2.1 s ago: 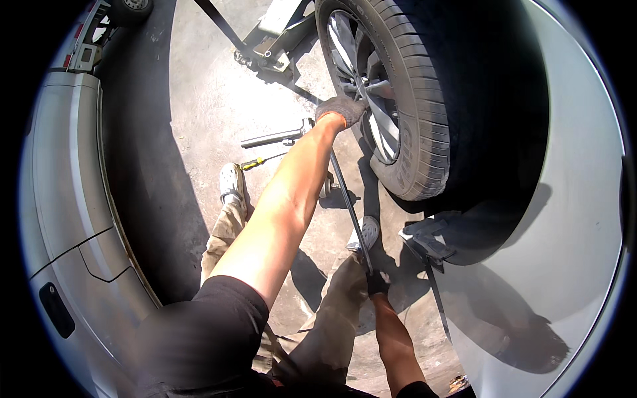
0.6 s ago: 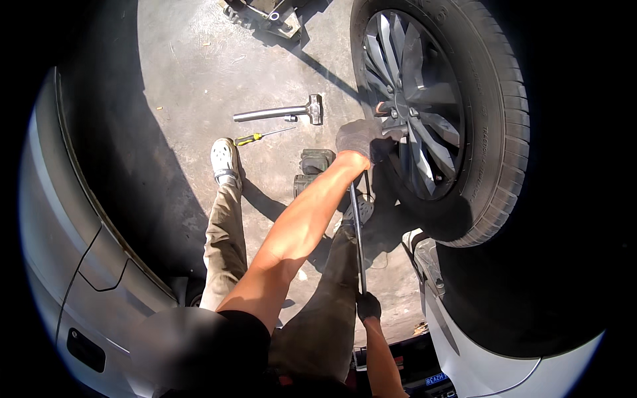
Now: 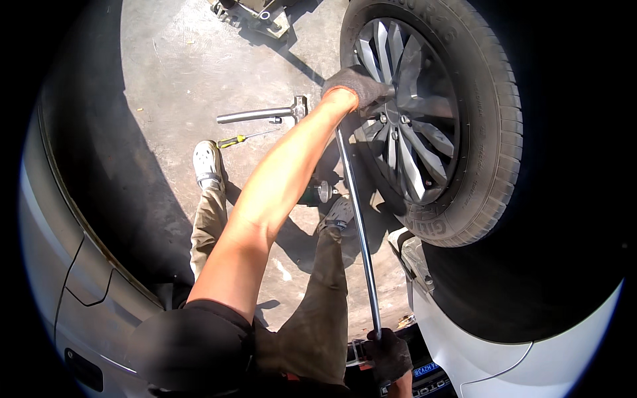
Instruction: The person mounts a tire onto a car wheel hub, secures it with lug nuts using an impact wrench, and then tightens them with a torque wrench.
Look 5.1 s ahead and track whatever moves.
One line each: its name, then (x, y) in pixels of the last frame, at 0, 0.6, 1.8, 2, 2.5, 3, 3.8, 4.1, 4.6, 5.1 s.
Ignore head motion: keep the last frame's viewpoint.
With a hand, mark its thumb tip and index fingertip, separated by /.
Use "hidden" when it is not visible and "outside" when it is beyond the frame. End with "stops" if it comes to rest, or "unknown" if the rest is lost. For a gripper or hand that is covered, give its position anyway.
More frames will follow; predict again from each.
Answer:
long chrome L-shaped lug wrench: (353, 194) (349, 188) (338, 162) (347, 189) (339, 177) (314, 198) (371, 213) (370, 207) (378, 212) (369, 223)
left hand: (394, 92)/(372, 94) (399, 91)/(374, 91) (403, 90)/(373, 80) (394, 89)/(366, 83) (398, 95)/(371, 94) (352, 111)/(329, 113) (394, 99)/(390, 97) (385, 90)/(380, 99) (356, 94)/(368, 100) (357, 96)/(361, 99)
right hand: (365, 336)/(368, 333) (358, 264)/(359, 272) (344, 223)/(347, 222) (353, 270)/(357, 273) (342, 263)/(344, 268) (338, 282)/(343, 284) (386, 365)/(382, 369) (395, 364)/(398, 361) (403, 364)/(407, 364) (389, 349)/(394, 358)

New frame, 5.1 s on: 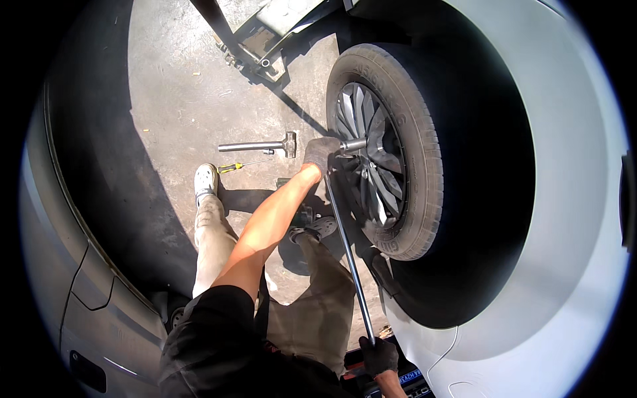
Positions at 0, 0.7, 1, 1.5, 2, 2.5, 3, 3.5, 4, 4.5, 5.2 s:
long chrome L-shaped lug wrench: (345, 244) (346, 245) (344, 245) (340, 247) (348, 245) (341, 236) (344, 247) (354, 250) (346, 253) (260, 261) hidden
left hand: (340, 144)/(344, 145) (340, 156)/(336, 156) (349, 143)/(333, 153) (351, 131)/(333, 137) (353, 150)/(343, 149) (361, 154)/(349, 147) (355, 153)/(348, 148) (361, 162)/(350, 159) (372, 152)/(362, 149) (279, 165)/(272, 163) unknown
right hand: (362, 340)/(367, 348) (363, 335)/(365, 343) (363, 331)/(366, 338) (358, 326)/(362, 332) (372, 347)/(377, 349) (368, 366)/(370, 348) (367, 360)/(372, 360) (379, 366)/(382, 366) (360, 371)/(364, 370) (289, 347)/(298, 349) unknown

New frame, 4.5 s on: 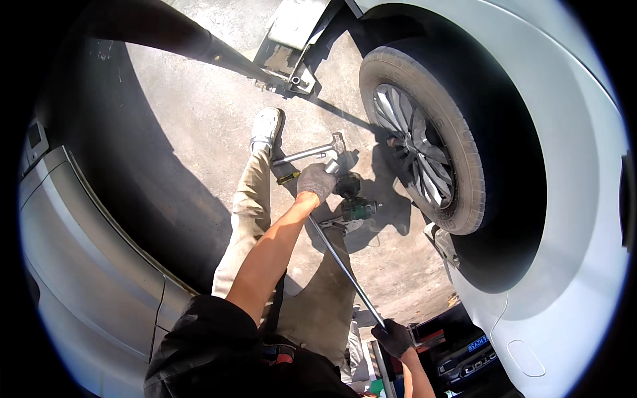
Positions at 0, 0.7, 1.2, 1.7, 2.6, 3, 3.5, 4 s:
left hand: (335, 176)/(328, 175) (93, 309)/(109, 321) (101, 249)/(108, 259) (76, 214)/(81, 222) unknown

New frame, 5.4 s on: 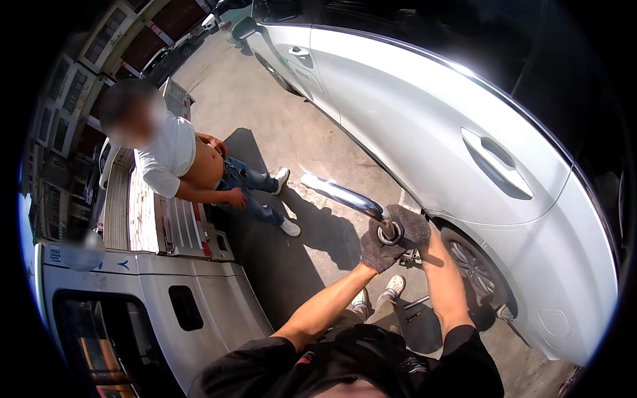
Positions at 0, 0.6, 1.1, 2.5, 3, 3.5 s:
long chrome L-shaped lug wrench: (368, 206) (323, 180) (281, 298) (320, 278) (327, 278) (301, 352)
left hand: (407, 245)/(391, 215) (376, 226)/(386, 212) (372, 263)/(376, 250) (367, 313)/(373, 306) (370, 314)/(376, 307) (359, 303)/(357, 303)
right hand: (389, 236)/(396, 226) (377, 219)/(386, 220) (330, 315)/(336, 318) unknown

